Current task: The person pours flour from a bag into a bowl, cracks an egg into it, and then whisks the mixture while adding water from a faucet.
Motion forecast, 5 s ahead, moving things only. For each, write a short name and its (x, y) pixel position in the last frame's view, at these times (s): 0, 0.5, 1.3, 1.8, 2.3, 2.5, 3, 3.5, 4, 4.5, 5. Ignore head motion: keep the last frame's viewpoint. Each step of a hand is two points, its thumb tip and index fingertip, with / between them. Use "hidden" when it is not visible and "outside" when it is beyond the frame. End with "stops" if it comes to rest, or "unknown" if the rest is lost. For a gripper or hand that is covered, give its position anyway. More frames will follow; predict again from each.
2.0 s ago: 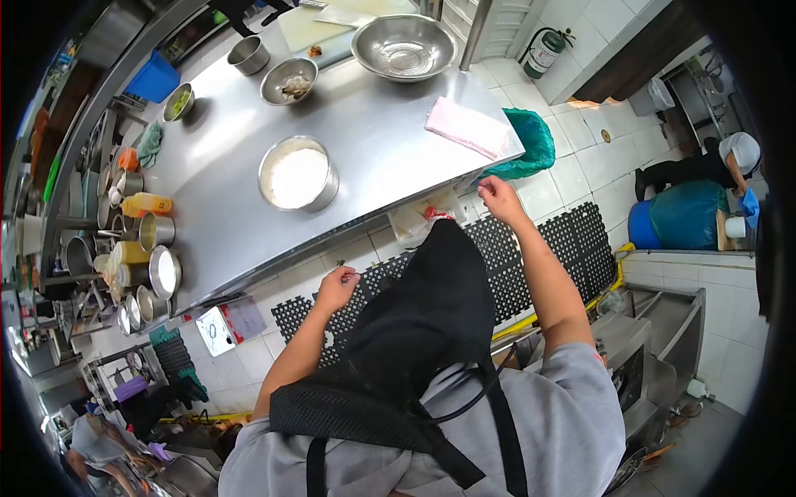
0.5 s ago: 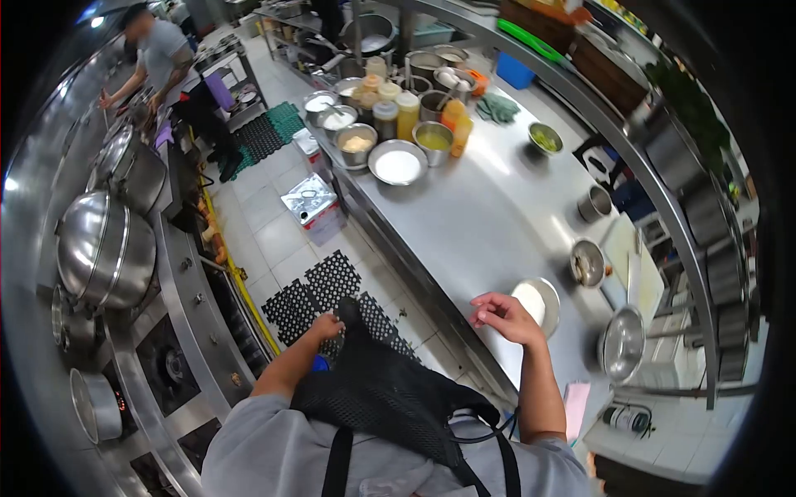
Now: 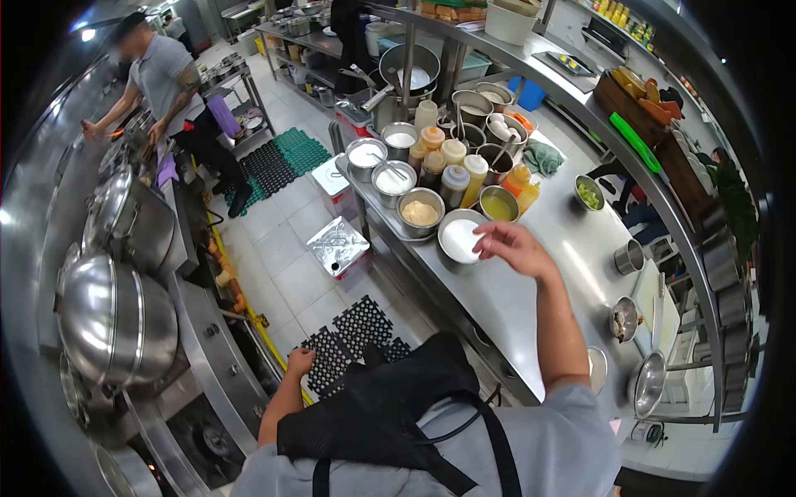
steel mixing bowl with flour: (596, 369) (596, 369) (596, 369) (596, 369) (596, 369) (596, 369) (584, 375) stops
white egg: hidden hidden (507, 117) (585, 248) (619, 405) (610, 403) (623, 391) (607, 376) (604, 372) (599, 371) (608, 368)
left hand: (314, 350)/(311, 355) (299, 351)/(298, 359) (308, 297)/(305, 303) (332, 306)/(329, 307) (462, 348)/(456, 351) (542, 359)/(537, 358) (576, 369)/(585, 350) (598, 365)/(613, 352) (598, 372)/(611, 366) (598, 373)/(608, 365) (605, 364)/(614, 362)
right hand: (485, 239)/(477, 231) (502, 125)/(503, 118) (505, 122)/(501, 109) (577, 258)/(584, 236) (613, 407)/(625, 399) (605, 407)/(618, 396) (617, 396)/(632, 388) (614, 377)/(611, 376) (600, 376)/(610, 362) (598, 374)/(602, 363) (609, 382)/(618, 365)

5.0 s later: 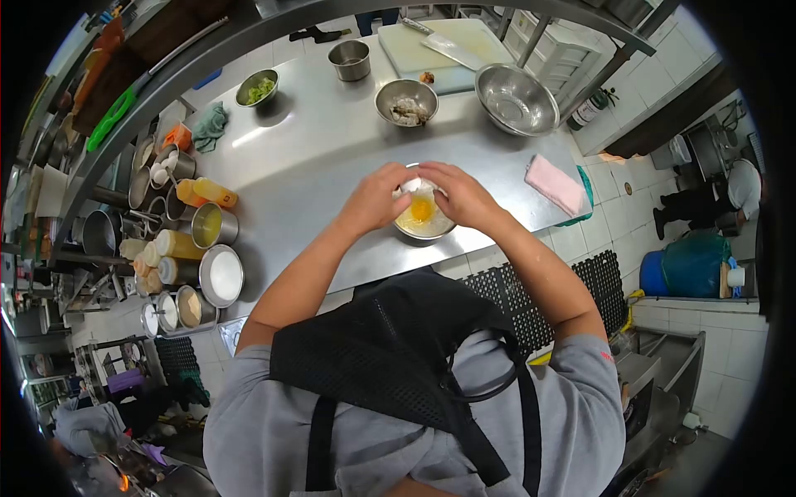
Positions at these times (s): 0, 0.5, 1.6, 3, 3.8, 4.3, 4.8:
white egg: (417, 185) (450, 183) hidden hidden hidden hidden hidden
long-handled metal saucepan: (100, 239) (100, 239) (100, 239) (100, 239) (85, 250) (75, 326) (79, 296)
left hand: (406, 188)/(414, 172) (413, 176)/(410, 162) (358, 366)/(359, 357) (204, 411)/(208, 410) (138, 356)/(142, 352) (101, 352)/(102, 347) (98, 338)/(99, 336)
right hand: (440, 189)/(421, 168) (461, 185)/(448, 167) (432, 230)/(420, 201) (113, 311)/(117, 305) (104, 315)/(107, 309) (107, 368)/(106, 354) (108, 247)/(112, 243)

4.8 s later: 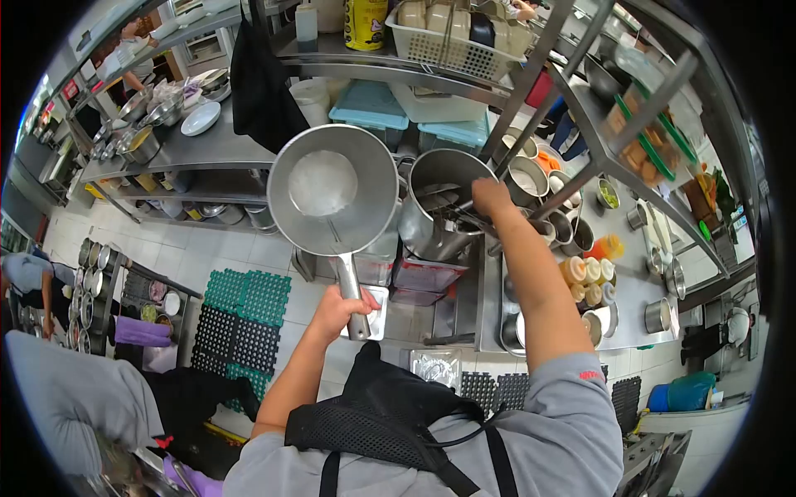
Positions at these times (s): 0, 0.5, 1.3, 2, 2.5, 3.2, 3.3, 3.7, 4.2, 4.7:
long-handled metal saucepan: (333, 191) (358, 169) (467, 160) (478, 179) (478, 179) (478, 179) hidden hidden hidden hidden
metal balloon whisk: hidden (463, 191) (608, 288) (647, 447) (637, 488) (655, 429) (626, 429) (622, 440) (617, 450) (641, 427)
left hand: (365, 306)/(365, 302) (353, 276)/(355, 274) (414, 219)/(418, 223) (373, 328)/(365, 332) (470, 375)/(460, 375) (593, 386)/(586, 386) (621, 377)/(615, 378) (659, 332)/(648, 338) (666, 314)/(654, 324) (653, 390)/(646, 393)
right hand: (477, 192)/(479, 192) (494, 167)/(495, 169) (637, 342)/(640, 341) (641, 448)/(636, 446) (649, 467)/(653, 459) (653, 426)/(645, 430) (623, 429)/(615, 436) (550, 471)/(547, 473) (614, 449)/(609, 456) (639, 426)/(635, 428)

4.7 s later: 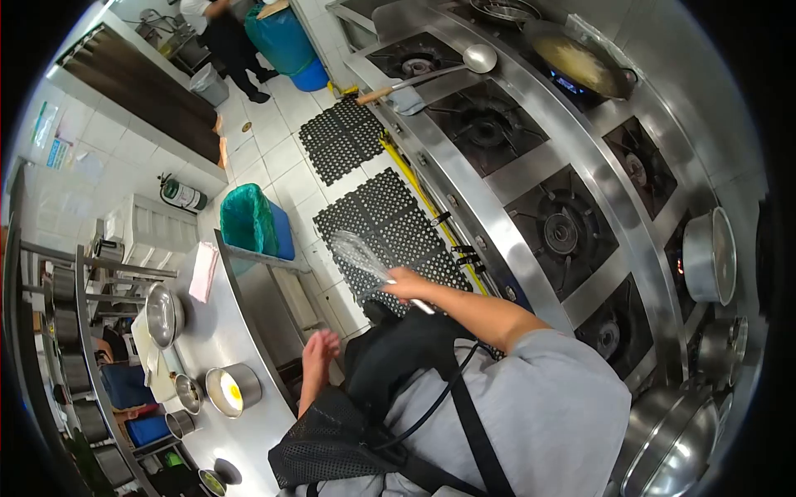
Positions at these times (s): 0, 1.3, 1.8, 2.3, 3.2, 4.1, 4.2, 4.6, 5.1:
metal balloon whisk: (379, 270) (299, 279) (298, 276) (303, 276) (295, 227) (294, 268) stops
left hand: (315, 332)/(328, 332) (310, 301)/(306, 305) (308, 296)/(305, 300) (308, 296)/(305, 301) (307, 245)/(308, 248) (313, 281)/(312, 285) (315, 285)/(314, 290) stops
right hand: (381, 287)/(389, 287) (450, 192)/(453, 201) (450, 193)/(452, 201) (449, 192)/(450, 202) (371, 227)/(383, 225) (446, 211)/(446, 207) stops

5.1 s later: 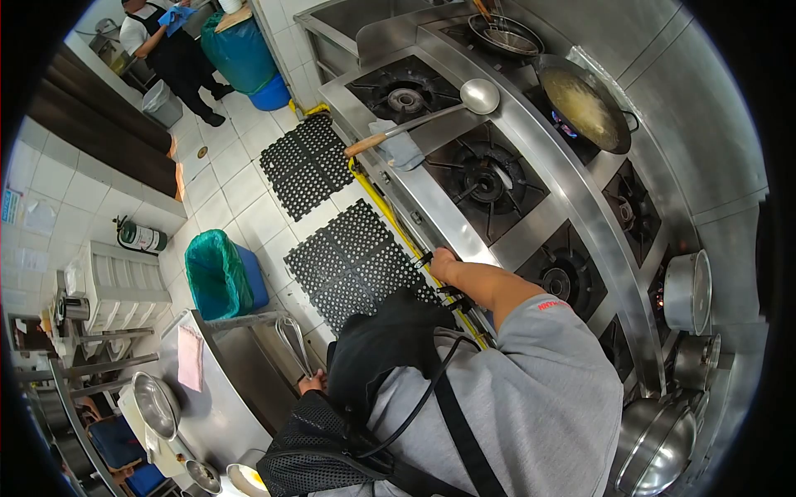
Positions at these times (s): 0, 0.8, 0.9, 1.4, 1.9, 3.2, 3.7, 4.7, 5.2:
steel mixing bowl with flour: (245, 481) (245, 481) (245, 481) (245, 481) (245, 481) outside (131, 421) (164, 104) (213, 42)
metal balloon whisk: (296, 349) (300, 353) (300, 353) (300, 347) (305, 347) (324, 289) (179, 263) (164, 65) (210, 13)
left hand: (320, 366)/(319, 369) (325, 370)/(324, 372) (324, 370)/(323, 372) (324, 365)/(324, 368) (329, 366)/(328, 369) (262, 489)/(268, 485) (183, 429)/(186, 427) (172, 126)/(172, 129) (212, 63)/(212, 65)
right hand: (443, 271)/(441, 267) (444, 273)/(442, 267) (445, 273)/(443, 267) (444, 271)/(440, 266) (444, 276)/(439, 268) (344, 291)/(345, 287) (170, 220)/(175, 245) (174, 31)/(173, 45) (213, 1)/(217, 6)

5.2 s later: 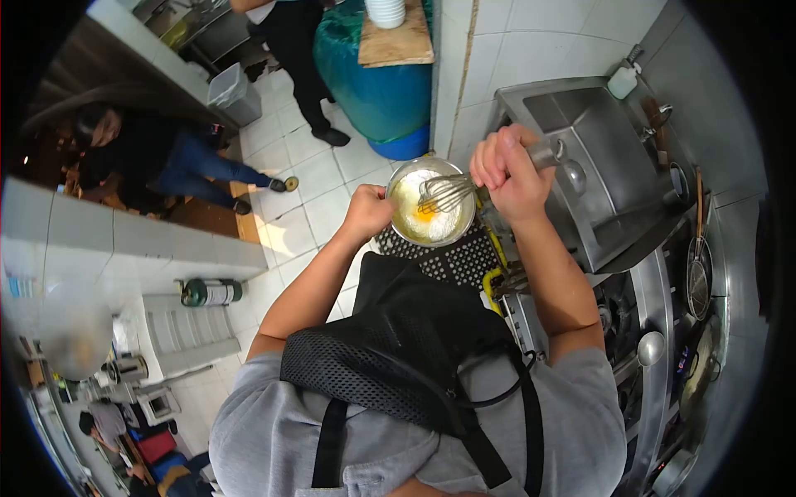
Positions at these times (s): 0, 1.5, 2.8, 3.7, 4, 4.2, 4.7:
steel mixing bowl with flour: (430, 201) (596, 124) (628, 136) (619, 131) stops
metal balloon whisk: (485, 178) (634, 124) (656, 144) (646, 132) stops
left hand: (393, 202)/(394, 207) (584, 112)/(585, 114) (617, 122)/(618, 126) stops
right hand: (500, 131)/(510, 166) (632, 122)/(635, 119) (659, 143)/(657, 143) (646, 127)/(642, 126) stops

